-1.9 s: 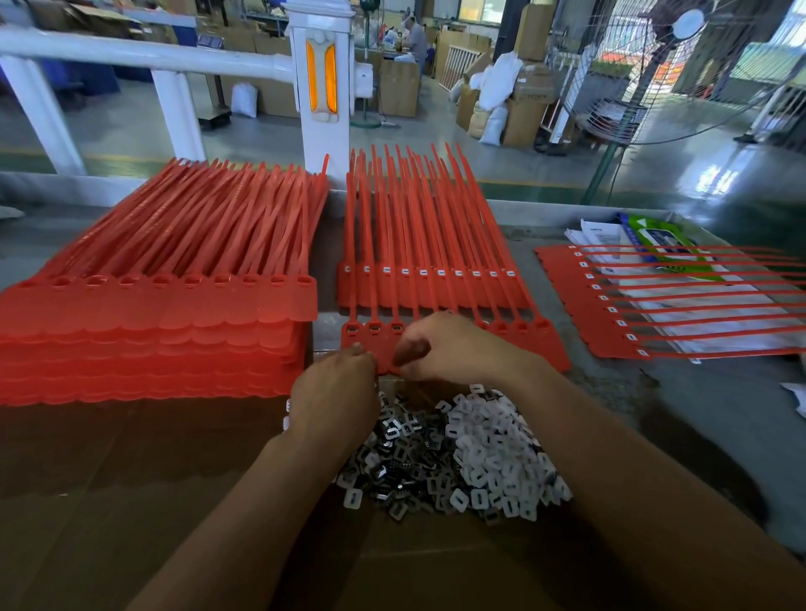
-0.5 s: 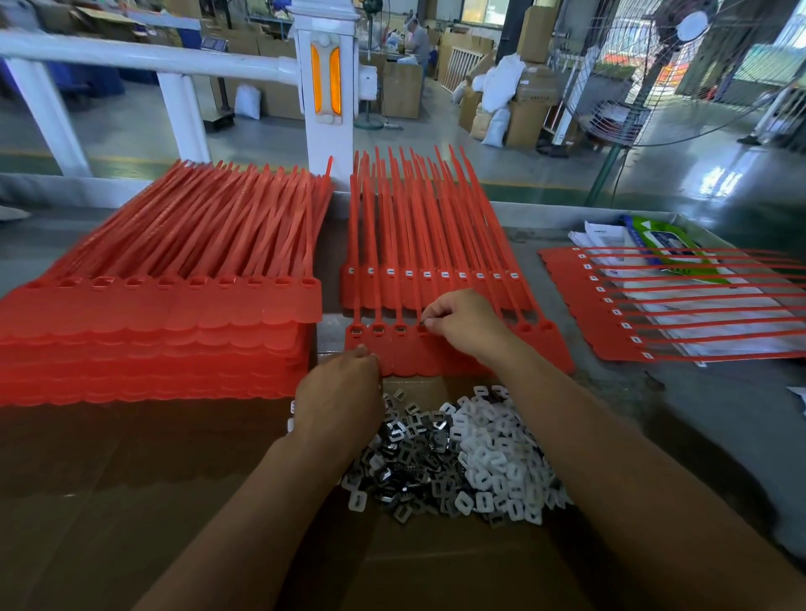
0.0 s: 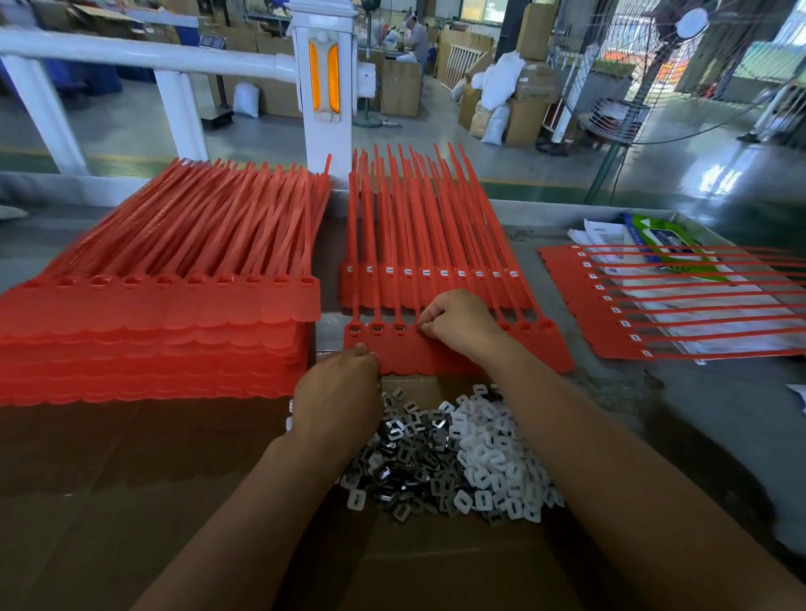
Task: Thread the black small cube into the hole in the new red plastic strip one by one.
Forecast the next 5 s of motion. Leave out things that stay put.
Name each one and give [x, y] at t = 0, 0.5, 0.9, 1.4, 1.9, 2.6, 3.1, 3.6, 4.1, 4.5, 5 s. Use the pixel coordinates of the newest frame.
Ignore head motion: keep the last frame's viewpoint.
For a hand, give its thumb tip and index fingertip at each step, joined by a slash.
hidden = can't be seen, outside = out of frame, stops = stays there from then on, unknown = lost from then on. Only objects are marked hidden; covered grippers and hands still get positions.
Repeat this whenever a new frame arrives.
small black metal insert: hidden hidden hidden hidden [420, 350] [441, 326] stops
right hand: [420, 324]/[413, 324] [423, 320]/[414, 323] [414, 330]/[411, 327] [393, 387]/[395, 378] [417, 349]/[408, 348] [441, 325]/[429, 322] [440, 326]/[431, 324] [441, 325]/[433, 319] [400, 394]/[395, 385] [405, 407]/[391, 397] [412, 376]/[411, 373]

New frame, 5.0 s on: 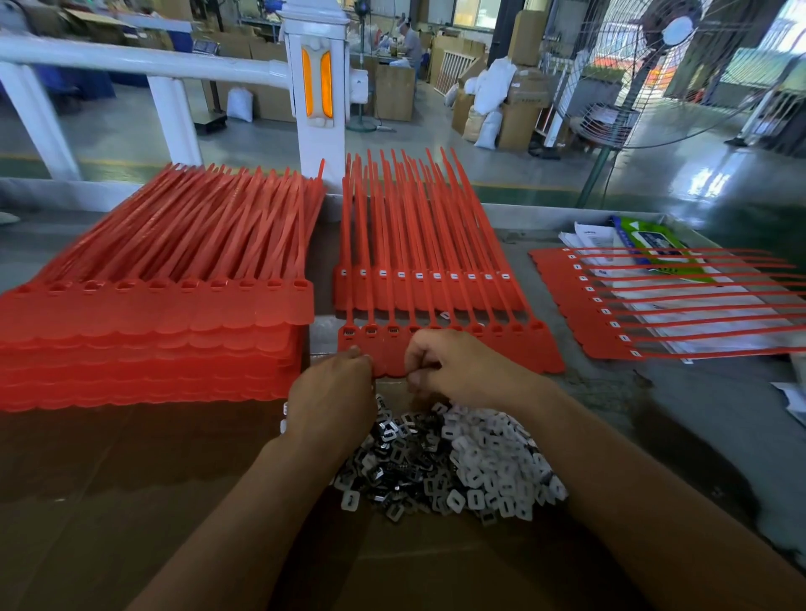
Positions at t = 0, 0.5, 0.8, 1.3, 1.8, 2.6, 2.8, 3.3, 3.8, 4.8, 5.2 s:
right hand: [405, 378]/[404, 375] [451, 334]/[447, 323] [460, 313]/[453, 306] [458, 328]/[448, 326] [456, 332]/[448, 327] [423, 369]/[419, 363] [406, 408]/[395, 397] [415, 402]/[403, 399] [419, 406]/[405, 399] [430, 370]/[424, 374] [491, 325]/[484, 323]

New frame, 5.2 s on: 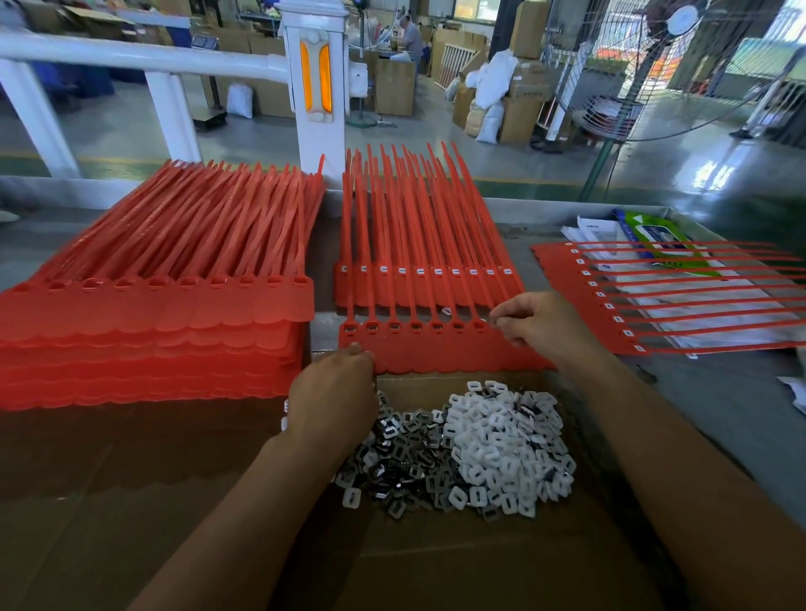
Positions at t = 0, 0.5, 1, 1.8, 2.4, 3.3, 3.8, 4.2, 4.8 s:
right hand: [493, 321]/[486, 319] [485, 313]/[475, 315] [478, 318]/[473, 325] [477, 318]/[478, 318] [452, 333]/[453, 332] [418, 390]/[424, 393] [496, 311]/[493, 310] [497, 317]/[492, 321] [495, 322]/[495, 319]

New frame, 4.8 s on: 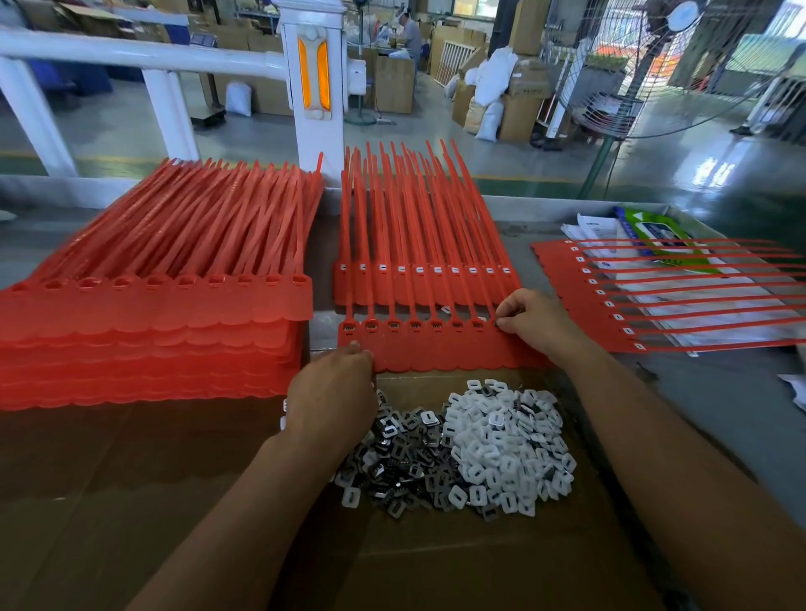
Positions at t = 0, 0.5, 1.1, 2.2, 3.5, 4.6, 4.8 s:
right hand: [494, 321]/[494, 317] [494, 315]/[492, 314] [411, 401]/[403, 392] [426, 366]/[429, 366] [523, 316]/[513, 322] [519, 317]/[517, 311] [511, 300]/[511, 296]

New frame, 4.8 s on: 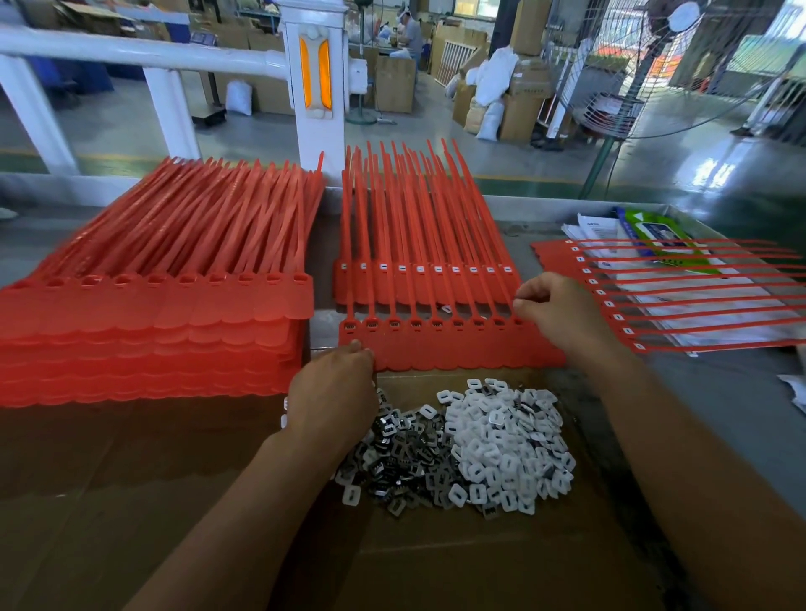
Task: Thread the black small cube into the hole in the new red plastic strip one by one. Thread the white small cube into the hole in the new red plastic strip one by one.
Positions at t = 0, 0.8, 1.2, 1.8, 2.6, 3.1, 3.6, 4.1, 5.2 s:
small black metal insert: hidden hidden hidden [494, 319] [537, 319] stops
right hand: [512, 299]/[512, 296] [390, 424]/[388, 408] [395, 423]/[401, 411] [492, 324]/[492, 320] [537, 321]/[531, 321] [536, 324]/[537, 313] [538, 312]/[537, 303] [431, 381]/[427, 378] [359, 309]/[354, 306]

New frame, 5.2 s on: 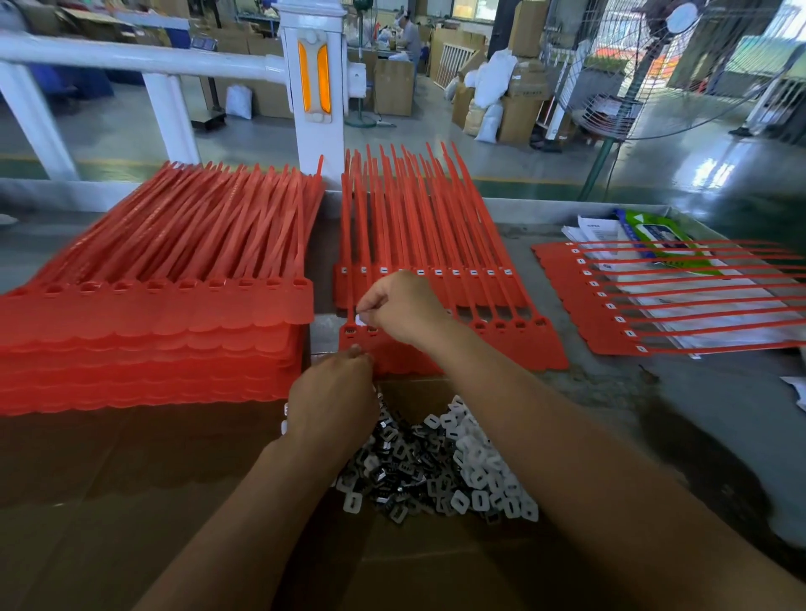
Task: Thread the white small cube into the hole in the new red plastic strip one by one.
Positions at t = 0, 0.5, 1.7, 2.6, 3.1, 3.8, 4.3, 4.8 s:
right hand: [359, 313]/[354, 310] [349, 320]/[344, 318] [348, 316]/[357, 309] [442, 396]/[438, 393] [445, 402]/[444, 399] [378, 320]/[374, 320] [367, 322]/[365, 322] [367, 325]/[366, 315]

